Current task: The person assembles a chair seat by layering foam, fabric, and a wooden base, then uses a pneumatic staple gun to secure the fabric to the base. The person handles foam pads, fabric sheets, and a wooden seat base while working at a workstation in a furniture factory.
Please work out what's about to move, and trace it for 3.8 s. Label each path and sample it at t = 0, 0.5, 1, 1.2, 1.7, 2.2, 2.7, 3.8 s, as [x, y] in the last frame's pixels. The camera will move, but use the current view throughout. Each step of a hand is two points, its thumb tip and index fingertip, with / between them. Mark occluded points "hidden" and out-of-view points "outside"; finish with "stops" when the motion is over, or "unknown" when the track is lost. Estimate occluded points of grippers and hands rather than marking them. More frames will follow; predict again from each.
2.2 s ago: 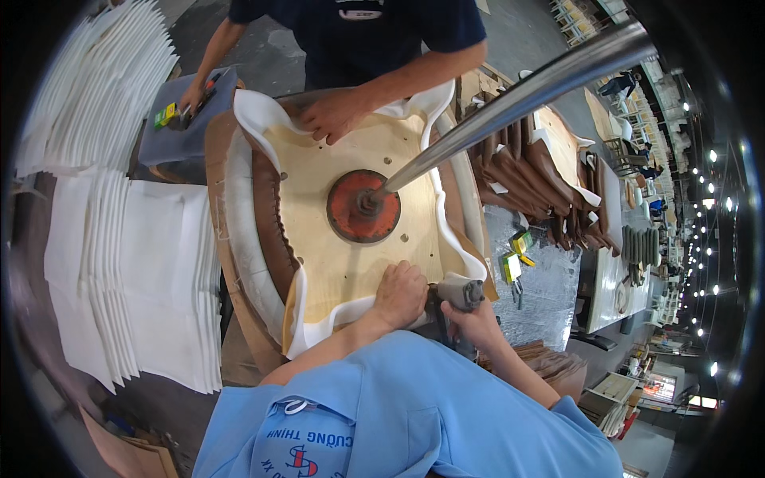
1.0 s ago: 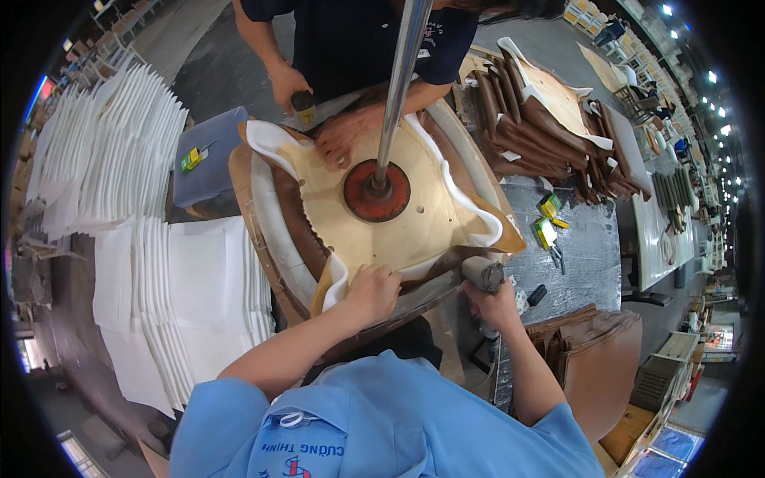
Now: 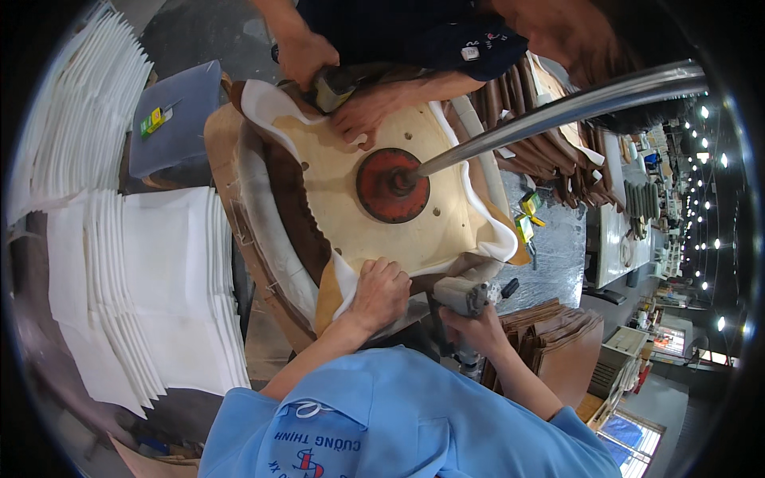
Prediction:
grey pneumatic staple gun: [460, 299] [448, 289] [447, 284] [482, 299] [492, 264] [492, 260] [492, 269] [488, 255]
padded seat jig with yellow centre: [368, 209] [368, 209] [374, 203] [382, 198] [375, 197] stops
left hand: [410, 285]/[403, 285] [412, 285]/[408, 284] [412, 284]/[408, 279] [446, 278]/[441, 261] [456, 258]/[449, 249] [457, 256]/[451, 248] [457, 259]/[450, 251] [454, 262]/[448, 252]
right hand: [441, 311]/[442, 298] [429, 299]/[434, 299] [426, 297]/[432, 295] [464, 306]/[467, 299] [477, 272]/[479, 270] [477, 270]/[481, 268] [478, 280]/[481, 271] [475, 265]/[481, 263]

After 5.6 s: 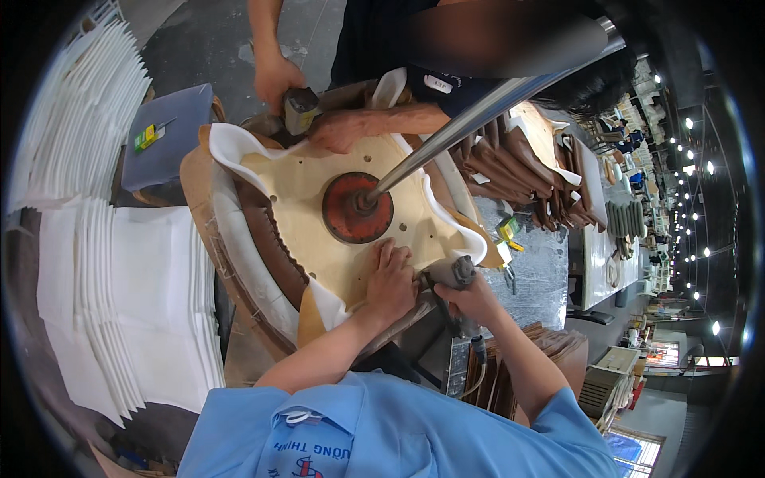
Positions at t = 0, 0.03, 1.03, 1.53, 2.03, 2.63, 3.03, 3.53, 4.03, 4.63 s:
grey pneumatic staple gun: [452, 276] [451, 275] [446, 279] [442, 274] [439, 282] [441, 280] [435, 285] [431, 285] [432, 280] [425, 283]
left hand: [415, 282]/[411, 272] [415, 280]/[411, 270] [411, 275]/[408, 272] [407, 280]/[405, 275] [406, 282]/[404, 278] [402, 284]/[398, 277] [401, 284]/[397, 280] [396, 284]/[393, 279] [389, 293]/[383, 273] [384, 288]/[379, 273]
right hand: [436, 288]/[439, 279] [435, 287]/[439, 279] [433, 291]/[437, 284] [428, 288]/[433, 279] [423, 297]/[428, 286] [426, 296]/[432, 292] [419, 295]/[424, 291] [417, 299]/[421, 295] [413, 296]/[422, 292] [409, 301]/[415, 299]

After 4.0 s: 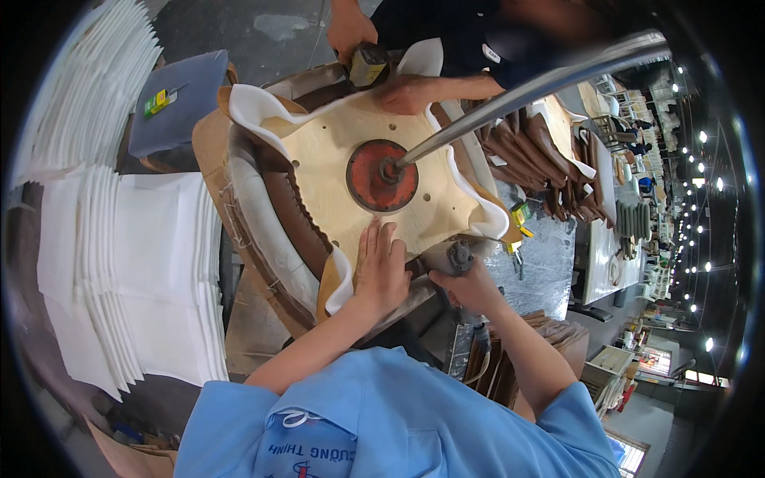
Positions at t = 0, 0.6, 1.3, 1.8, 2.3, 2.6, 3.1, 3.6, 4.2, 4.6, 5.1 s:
grey pneumatic staple gun: [448, 261] [442, 263] [451, 357] [441, 351] [489, 319] [481, 284] [494, 258] [511, 276] stops
brown upholstered seat with plywood base: [378, 183] [376, 184] [373, 178] [373, 178] [373, 178] [382, 183] [396, 173] [393, 169] [374, 178] [377, 175] [365, 197]
padded seat jig with yellow centre: [363, 196] [363, 196] [363, 196] [363, 196] [363, 196] [370, 192] [377, 178] [385, 177] [369, 181] [369, 179] [343, 197]
left hand: [406, 270]/[402, 249] [401, 265]/[397, 249] [464, 386]/[493, 356] [509, 388]/[548, 349] [415, 314]/[414, 287] [397, 308]/[398, 279] [399, 305]/[401, 278] [329, 273]/[307, 239] [309, 265]/[292, 230] [308, 268]/[291, 232] [261, 307]/[257, 302]
right hand: [432, 274]/[440, 271] [427, 280]/[433, 278] [442, 352]/[449, 349] [434, 350]/[442, 346] [490, 311]/[489, 313] [497, 261]/[493, 265] [501, 248]/[505, 251] [482, 217]/[491, 208] [466, 236]/[475, 227] [460, 237]/[470, 226] [461, 257]/[469, 246]

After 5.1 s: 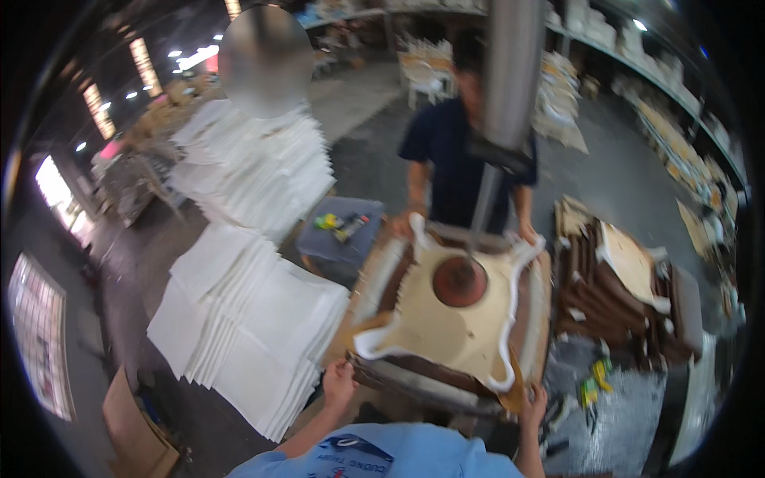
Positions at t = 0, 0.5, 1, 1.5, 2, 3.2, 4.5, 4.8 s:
brown upholstered seat with plywood base: [451, 311] [463, 310] [673, 278] stops
padded seat jig with yellow centre: [446, 321] [459, 324] [461, 324] [451, 319] [459, 311] [455, 313] [471, 315] [480, 322]
left hand: [357, 358]/[356, 358] [386, 348]/[391, 359] [391, 358]/[392, 362] [400, 380]/[404, 383] [397, 396]/[399, 398] [435, 408]/[444, 393] [440, 388]/[451, 363] [431, 387]/[448, 360]
right hand: [528, 390]/[539, 382] [499, 393]/[517, 383] [529, 390]/[543, 382] [520, 360]/[544, 345] [516, 365]/[539, 347] [458, 386]/[473, 376] [536, 398]/[546, 394] outside

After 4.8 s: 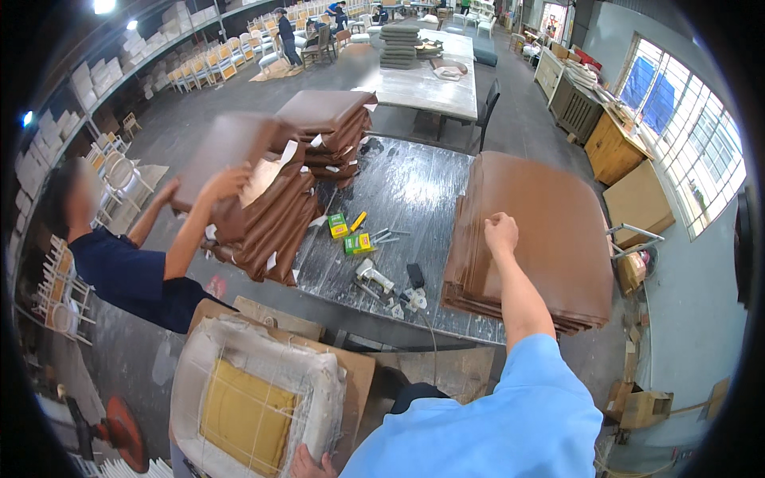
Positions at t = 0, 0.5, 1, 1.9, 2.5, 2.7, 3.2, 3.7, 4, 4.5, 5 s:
padded seat jig with yellow centre: [247, 418] [234, 408] [234, 408] [234, 408] [234, 408] [234, 408] [234, 429] [240, 425] [243, 422] stops
left hand: [327, 449]/[295, 436] [326, 455]/[293, 439] [328, 453]/[296, 441] [330, 455]/[300, 445] [330, 450]/[301, 442] [326, 439]/[298, 428] [333, 450]/[306, 445] [255, 473]/[237, 477] [259, 472]/[241, 473] [262, 476]/[252, 475] [264, 476]/[254, 475]
right hand: [482, 219]/[489, 217] [479, 203]/[493, 195] [480, 196]/[490, 190] [482, 187]/[488, 188] [488, 189]/[493, 191] [498, 191]/[506, 188] [464, 215]/[475, 204] [308, 330]/[302, 306] [299, 339]/[304, 317] [300, 344]/[308, 323] [306, 342]/[310, 324]

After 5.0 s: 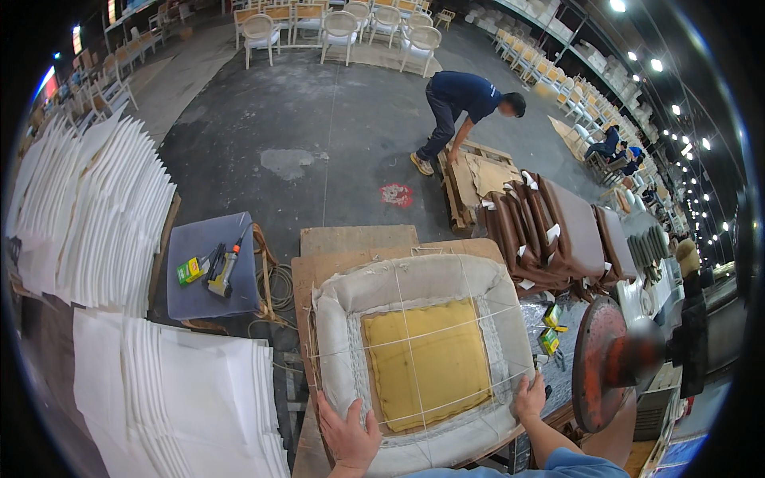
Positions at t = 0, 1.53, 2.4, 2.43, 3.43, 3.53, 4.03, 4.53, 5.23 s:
padded seat jig with yellow centre: [427, 363] [424, 362] [407, 356] stops
left hand: [369, 416]/[358, 403] [363, 405]/[348, 390] [466, 445]/[466, 421] [467, 445]/[467, 420] [467, 448]/[473, 423] [466, 452]/[473, 426] [476, 445]/[483, 421] [466, 457]/[474, 433] [475, 448]/[478, 427]
right hand: [523, 375]/[535, 368] [520, 370]/[530, 365] [610, 418]/[609, 420] [612, 416]/[612, 419] [623, 404]/[625, 405] [620, 402]/[620, 404] [616, 407]/[616, 410] [613, 396]/[612, 403] [560, 310]/[569, 290]

